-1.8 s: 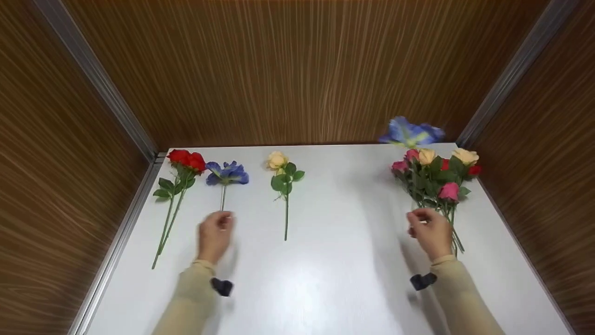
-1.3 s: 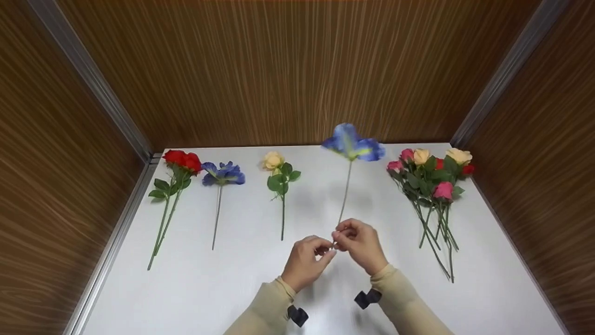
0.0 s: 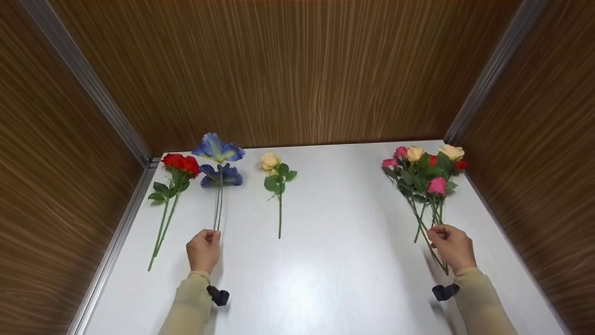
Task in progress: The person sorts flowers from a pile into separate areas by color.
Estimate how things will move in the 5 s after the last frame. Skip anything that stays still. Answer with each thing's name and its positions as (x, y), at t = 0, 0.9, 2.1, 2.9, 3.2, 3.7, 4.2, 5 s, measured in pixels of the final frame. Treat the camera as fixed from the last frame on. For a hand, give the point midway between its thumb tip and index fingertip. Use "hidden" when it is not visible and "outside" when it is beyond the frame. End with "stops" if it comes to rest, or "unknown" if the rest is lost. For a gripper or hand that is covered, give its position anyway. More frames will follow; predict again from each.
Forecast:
blue iris flower: (219, 165) (216, 179) (230, 185) stops
large red rose: (433, 173) (433, 173) (433, 173) (433, 173) (432, 175) (429, 174) (419, 174) (420, 173)
pale yellow rose: (419, 171) (419, 171) (419, 171) (419, 171) (419, 171) (424, 167) (424, 165) (435, 159)
left hand: (224, 231) (221, 233) (221, 234) (222, 236) (221, 235) (224, 224) (258, 223) (278, 232)
right hand: (433, 228) (434, 234) (429, 233) (423, 230) (428, 227) (431, 222) (425, 219) (422, 214)

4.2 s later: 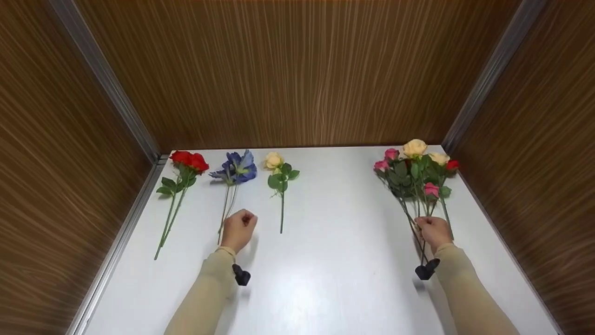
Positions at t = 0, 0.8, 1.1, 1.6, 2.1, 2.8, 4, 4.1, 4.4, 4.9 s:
large red rose: (416, 175) (417, 173) (410, 171) (362, 166) (326, 176) (313, 178) (196, 172) (188, 174) (171, 174) (167, 177)
pale yellow rose: (420, 167) (431, 160) (437, 174) stops
left hand: (261, 216) (280, 225) (294, 228) (336, 233) (348, 235) (337, 233) (212, 211) (205, 212) (187, 212) (172, 215)
right hand: (420, 217) (417, 211) (408, 212) (370, 224) (343, 244) (355, 243) (422, 237) (423, 235) (422, 234) (427, 233)

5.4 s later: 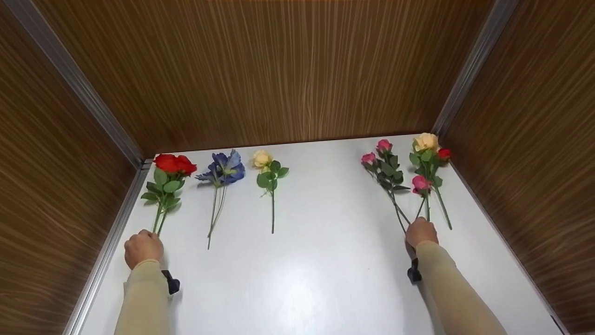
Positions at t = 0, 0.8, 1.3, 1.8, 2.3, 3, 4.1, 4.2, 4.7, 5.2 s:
pink rose with dark leaves: (384, 181) (384, 181) (386, 181) (387, 179) (390, 177) (393, 179) (348, 177) (334, 177) (315, 180) (315, 176)
left hand: (158, 234) (168, 237) (205, 218) (242, 218) (260, 222) (268, 227) (331, 229) (338, 229) (339, 231) (322, 218)
right hand: (420, 223) (418, 224) (418, 225) (421, 226) (417, 223) (421, 220) (367, 226) (357, 230) (339, 236) (393, 220)

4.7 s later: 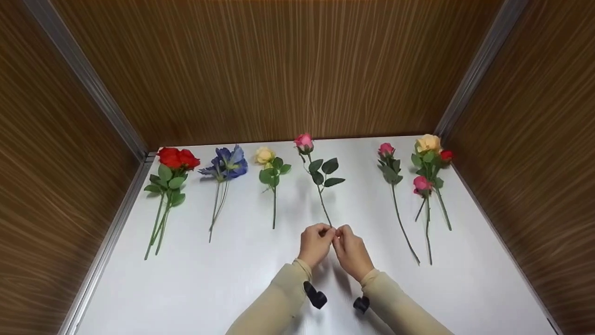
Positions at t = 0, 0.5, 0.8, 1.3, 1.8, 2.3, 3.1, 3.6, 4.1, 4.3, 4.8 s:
pink rose with bare stem: (428, 208) (428, 208) (428, 208) (428, 208) (428, 208) (428, 208) (428, 206) (430, 207) (435, 179) (427, 170) (379, 168)
left hand: (340, 228) (324, 215) (317, 217) (317, 217) (319, 219) (321, 216) (320, 220) (320, 220) (323, 222) (338, 223) (368, 234)
right hand: (339, 233) (393, 219) (440, 220) (437, 235) (432, 240) (433, 240) (432, 240) (435, 235) (431, 211) (418, 205) (377, 208)

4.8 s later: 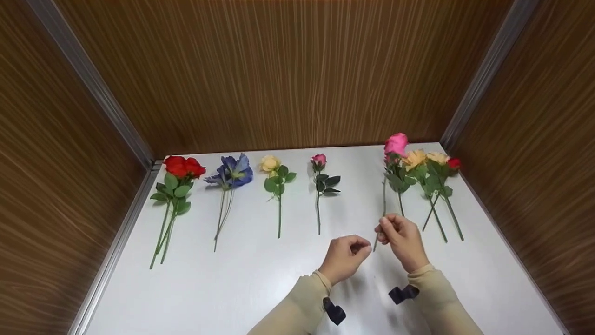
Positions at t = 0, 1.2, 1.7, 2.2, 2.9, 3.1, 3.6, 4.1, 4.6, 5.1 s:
pink rose with bare stem: (386, 177) (310, 190) stops
pale yellow rose: (426, 183) (426, 183) (426, 183) (426, 183) (421, 180) (421, 179) (421, 178) (421, 168) (348, 149) (312, 152)
left hand: (375, 244) (321, 228) (320, 229) (320, 228) (323, 230) (323, 230) (323, 230) (322, 223) (354, 218) (347, 222)
right hand: (384, 218) (457, 226) (457, 232) (450, 236) (446, 237) (447, 236) (447, 236) (437, 218) (378, 219) (348, 232)

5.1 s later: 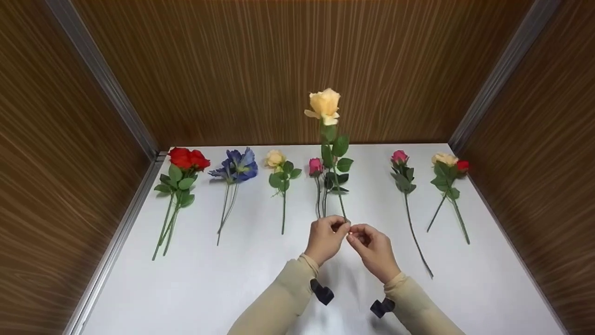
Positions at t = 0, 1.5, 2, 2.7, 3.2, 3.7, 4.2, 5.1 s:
pale yellow rose: (332, 152) (286, 174) stops
pale yellow rose: (448, 184) (448, 184) (448, 184) (448, 184) (448, 184) (449, 185) (449, 185) (440, 164)
left hand: (353, 222) (289, 218) stops
right hand: (354, 231) (475, 229) (473, 230) (469, 235) (468, 235) (469, 234) (469, 235) (458, 218)

